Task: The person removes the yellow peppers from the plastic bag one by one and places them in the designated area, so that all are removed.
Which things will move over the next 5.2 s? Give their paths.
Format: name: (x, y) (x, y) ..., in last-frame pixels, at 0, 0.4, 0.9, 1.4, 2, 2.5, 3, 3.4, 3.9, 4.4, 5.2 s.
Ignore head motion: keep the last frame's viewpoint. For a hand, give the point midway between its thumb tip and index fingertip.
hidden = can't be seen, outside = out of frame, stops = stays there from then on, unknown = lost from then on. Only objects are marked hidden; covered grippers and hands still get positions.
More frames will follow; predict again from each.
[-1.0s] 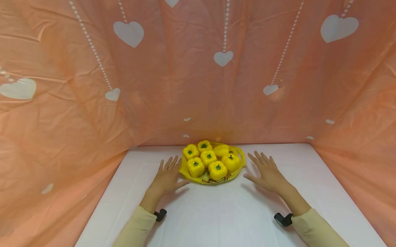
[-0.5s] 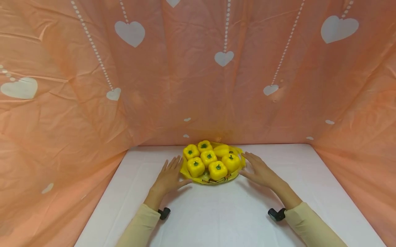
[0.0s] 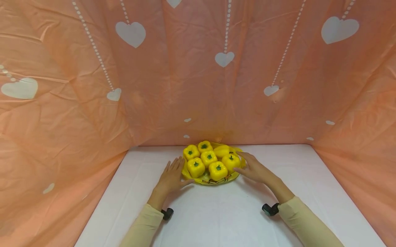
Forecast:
yellow bell pepper: (231, 162) (231, 162) (231, 162) (231, 163) (231, 162) (234, 159) (240, 155) (244, 152) (250, 149) (253, 147) (255, 148)
right hand: (233, 161) (232, 160) (231, 161) (231, 162) (232, 161) (234, 159) (240, 155) (245, 152) (251, 149) (253, 147) (254, 147)

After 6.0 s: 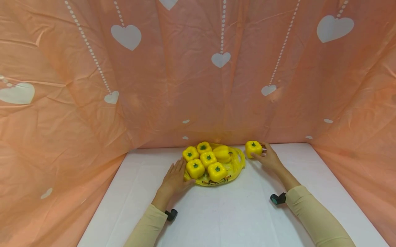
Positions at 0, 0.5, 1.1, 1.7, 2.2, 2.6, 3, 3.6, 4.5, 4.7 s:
right hand: (253, 147) (253, 148) (254, 149) (251, 151) (239, 158) (229, 163) (223, 168) (218, 173) stops

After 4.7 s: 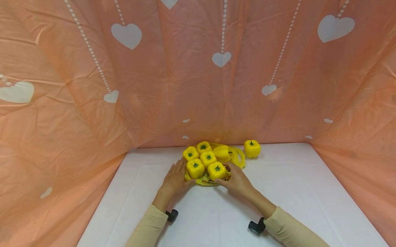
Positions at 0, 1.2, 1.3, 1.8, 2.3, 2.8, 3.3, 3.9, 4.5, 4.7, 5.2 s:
yellow bell pepper: (217, 172) (221, 168) (221, 167) (227, 164) (235, 162) (247, 160) (259, 159) (270, 156) (273, 150) stops
right hand: (216, 173) (222, 169) (222, 169) (227, 166) (236, 163) (248, 163) (260, 161) (270, 158) (274, 152) stops

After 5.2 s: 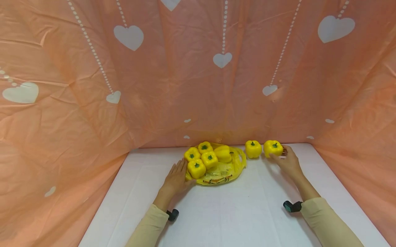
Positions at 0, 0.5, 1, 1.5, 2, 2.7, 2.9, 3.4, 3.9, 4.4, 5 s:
right hand: (274, 150) (271, 149) (270, 149) (269, 149) (269, 149) (271, 150) (272, 151) (273, 153) (267, 150) (254, 151) (240, 152)

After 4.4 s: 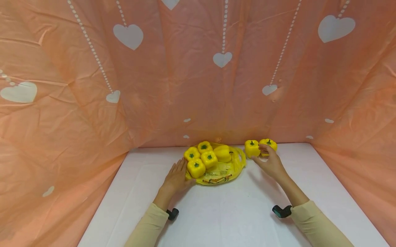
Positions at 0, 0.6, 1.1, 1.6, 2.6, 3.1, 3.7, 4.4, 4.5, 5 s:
yellow bell pepper: (222, 153) (222, 153) (222, 153) (222, 153) (222, 152) (223, 151) (224, 146) (229, 145) (231, 144) (239, 140)
right hand: (253, 151) (240, 152) (232, 152) (227, 151) (224, 151) (225, 150) (227, 147) (231, 145) (233, 144) (241, 141)

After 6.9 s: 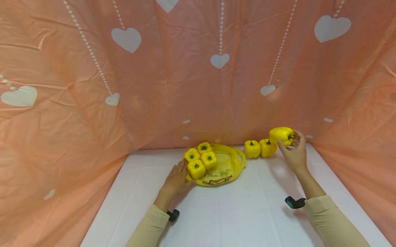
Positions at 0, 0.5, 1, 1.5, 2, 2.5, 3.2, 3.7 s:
yellow bell pepper: (281, 135) (289, 136) (290, 140) (288, 142) (285, 145) stops
right hand: (284, 136) (291, 136) (292, 139) (290, 143) (287, 145) stops

